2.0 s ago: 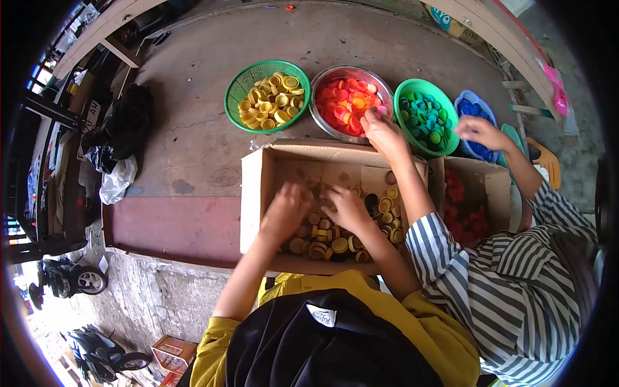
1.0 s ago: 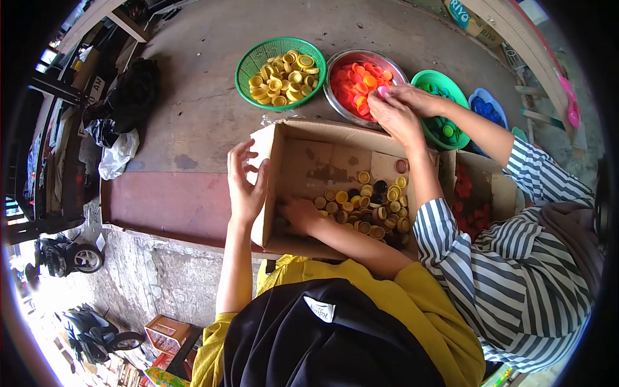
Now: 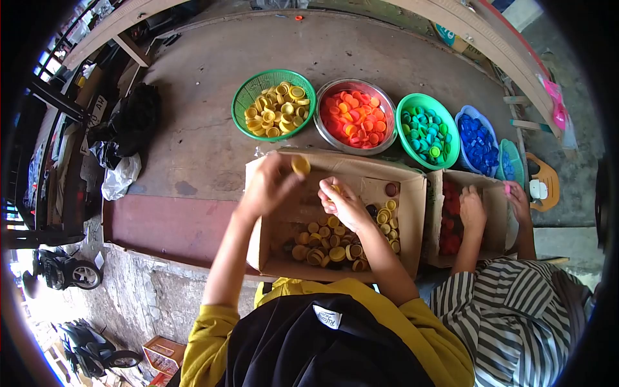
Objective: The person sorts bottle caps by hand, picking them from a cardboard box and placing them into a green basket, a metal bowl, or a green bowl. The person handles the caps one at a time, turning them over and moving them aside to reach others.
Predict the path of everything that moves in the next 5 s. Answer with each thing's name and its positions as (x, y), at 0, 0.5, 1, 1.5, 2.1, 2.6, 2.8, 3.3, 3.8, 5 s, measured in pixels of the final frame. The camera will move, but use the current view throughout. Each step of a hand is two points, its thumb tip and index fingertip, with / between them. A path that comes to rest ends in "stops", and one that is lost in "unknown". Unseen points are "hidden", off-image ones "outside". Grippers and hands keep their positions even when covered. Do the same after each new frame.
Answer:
gold bottle cap: hidden hidden hidden (306, 233) (291, 103) hidden hidden hidden hidden hidden
left hand: (300, 177)/(296, 161) (290, 199)/(291, 187) (282, 242)/(281, 238) (275, 123)/(269, 101) (284, 247)/(295, 229) (284, 245)/(295, 229) (286, 245)/(295, 232) (291, 220)/(293, 206) (273, 129)/(267, 109) (307, 260)/(300, 240)
right hand: (325, 182)/(322, 190) (284, 104)/(287, 100) (305, 236)/(299, 226) (305, 240)/(302, 228) (283, 110)/(291, 91) (298, 166)/(295, 161) (315, 229)/(308, 220) (317, 259)/(313, 250) (319, 236)/(312, 223) (307, 193)/(306, 186)

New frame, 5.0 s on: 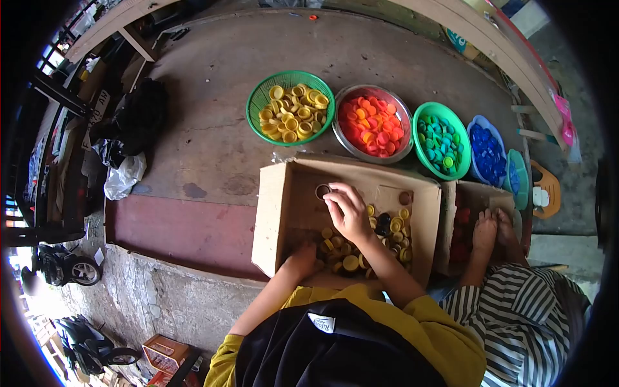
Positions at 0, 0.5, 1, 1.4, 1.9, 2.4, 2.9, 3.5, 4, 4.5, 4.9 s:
gold bottle cap: hidden hidden hidden hidden hidden hidden hidden (359, 247) (342, 226) (302, 172) hidden
left hand: (321, 268)/(314, 247) (321, 259)/(315, 247) (314, 223)/(330, 217) (339, 217)/(347, 213) (304, 94)/(264, 78) (331, 215)/(318, 190) (329, 219)/(328, 214) (344, 221)/(346, 228) (328, 204)/(347, 211) (301, 151)/(304, 152) (282, 97)/(252, 94)
right hand: (328, 202)/(328, 195) (346, 230)/(344, 222) (333, 243)/(338, 223) (337, 244)/(345, 212) (353, 248)/(354, 229) (330, 243)/(327, 238) (352, 225)/(359, 203) (358, 260)/(358, 240) (338, 241)/(350, 215) (353, 264)/(349, 253) (355, 266)/(353, 261)

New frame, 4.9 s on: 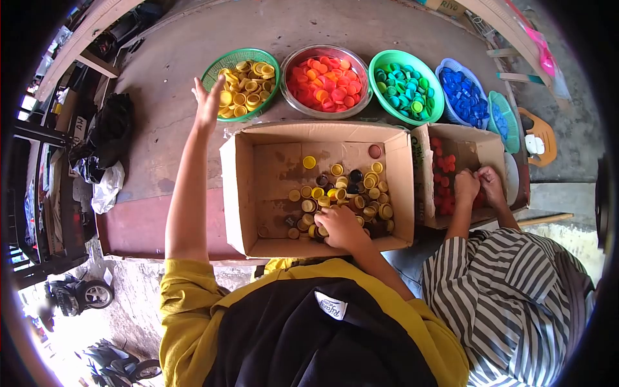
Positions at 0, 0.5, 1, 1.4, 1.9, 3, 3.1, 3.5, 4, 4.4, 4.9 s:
bunch of gold bottle caps: hidden hidden hidden (282, 215) (316, 216) hidden hidden hidden hidden hidden hidden
left hand: (220, 77)/(198, 82) (278, 227)/(279, 219) (273, 232)/(273, 224) (278, 206)/(287, 209) (307, 196)/(327, 200) (304, 169)/(287, 144) (315, 184)/(310, 167) (325, 192)/(335, 199) (312, 191)/(326, 194) (315, 187)/(336, 194) (224, 75)/(240, 74)
right hand: (327, 232)/(324, 227) (332, 235)/(327, 224) (329, 243)/(329, 227) (331, 249)/(335, 230) (308, 231)/(312, 205) (364, 210)/(366, 203) (369, 205)/(371, 197) (351, 212)/(351, 200) (374, 209)/(373, 207) (330, 220)/(328, 201) (356, 212)/(358, 197)

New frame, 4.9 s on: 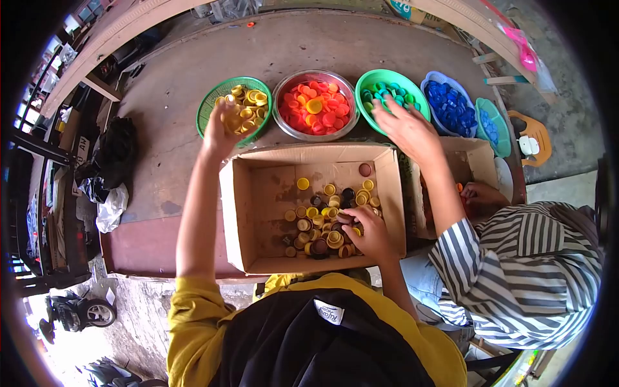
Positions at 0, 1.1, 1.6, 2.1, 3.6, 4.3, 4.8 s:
bright yellow bottle cap: hidden (331, 227) (346, 207) stops
gold bottle cap: hidden hidden (364, 201) (295, 225) hidden hidden hidden
gold bottle cap: hidden hidden hidden hidden hidden (351, 228) (289, 218)
left hand: (221, 102)/(235, 101) (320, 203)/(343, 210) (321, 211)/(319, 199) (296, 207)/(305, 208) (238, 110)/(212, 98) (305, 206)/(328, 208) (288, 199)/(292, 199)
right hand: (347, 225)/(349, 211) (338, 225)/(336, 217) (361, 206)/(368, 197) (343, 231)/(343, 220) (372, 220)/(373, 219) (358, 225)/(360, 214) (327, 249)/(324, 236)

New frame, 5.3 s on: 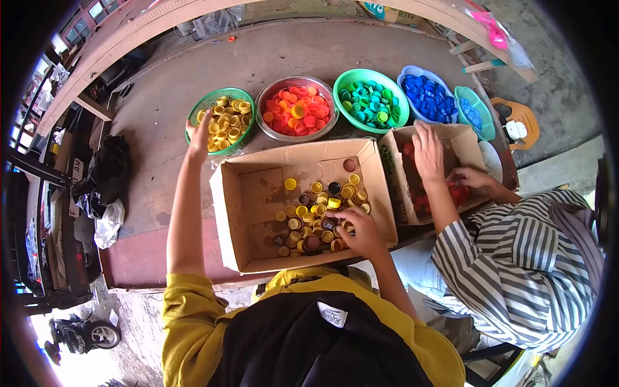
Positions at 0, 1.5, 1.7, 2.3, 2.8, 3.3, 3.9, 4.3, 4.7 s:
bunch of gold bottle caps: hidden hidden (294, 208) (228, 160) hidden hidden hidden hidden hidden
left hand: (209, 111)/(194, 119) (294, 239)/(287, 226) (284, 220)/(278, 215) (216, 151)/(229, 155) (205, 129)/(203, 123) (257, 188)/(274, 187) (208, 106)/(204, 112) (263, 184)/(273, 178) (259, 185)/(282, 180)
right hand: (341, 228)/(339, 216) (300, 223)/(298, 215) (296, 213)/(297, 204) (287, 215)/(283, 205) (287, 220)/(285, 216) (278, 209)/(275, 191) (296, 224)/(292, 215) (286, 199)/(286, 185) (283, 205)/(281, 195)

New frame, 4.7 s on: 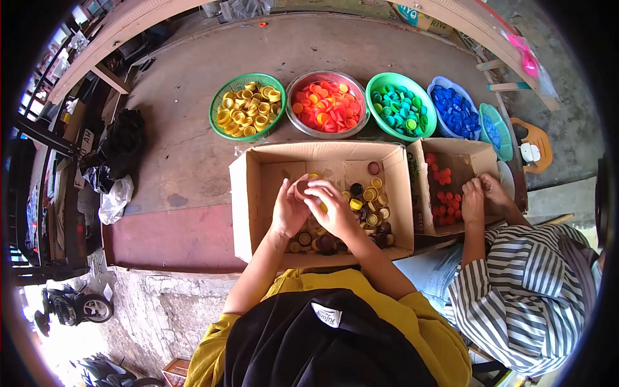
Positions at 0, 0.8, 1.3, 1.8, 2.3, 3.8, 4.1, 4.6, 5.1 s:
bunch of gold bottle caps: hidden hidden hidden hidden (304, 204) (298, 197) (292, 198) (301, 198) (289, 196)
left hand: (285, 179)/(308, 176) (261, 115)/(229, 105) (305, 217)/(305, 203) (311, 223)/(304, 213) (304, 208)/(300, 198) (289, 180)/(299, 184) (293, 182)/(299, 183) (296, 177)/(316, 183) (287, 180)/(294, 182)
right hand: (309, 202)/(309, 193) (324, 208)/(323, 203) (337, 184)/(341, 183) (333, 192)/(335, 186) (325, 223)/(318, 214) (317, 205)/(317, 195) (335, 218)/(333, 216) (310, 201)/(307, 188) (329, 225)/(326, 222)

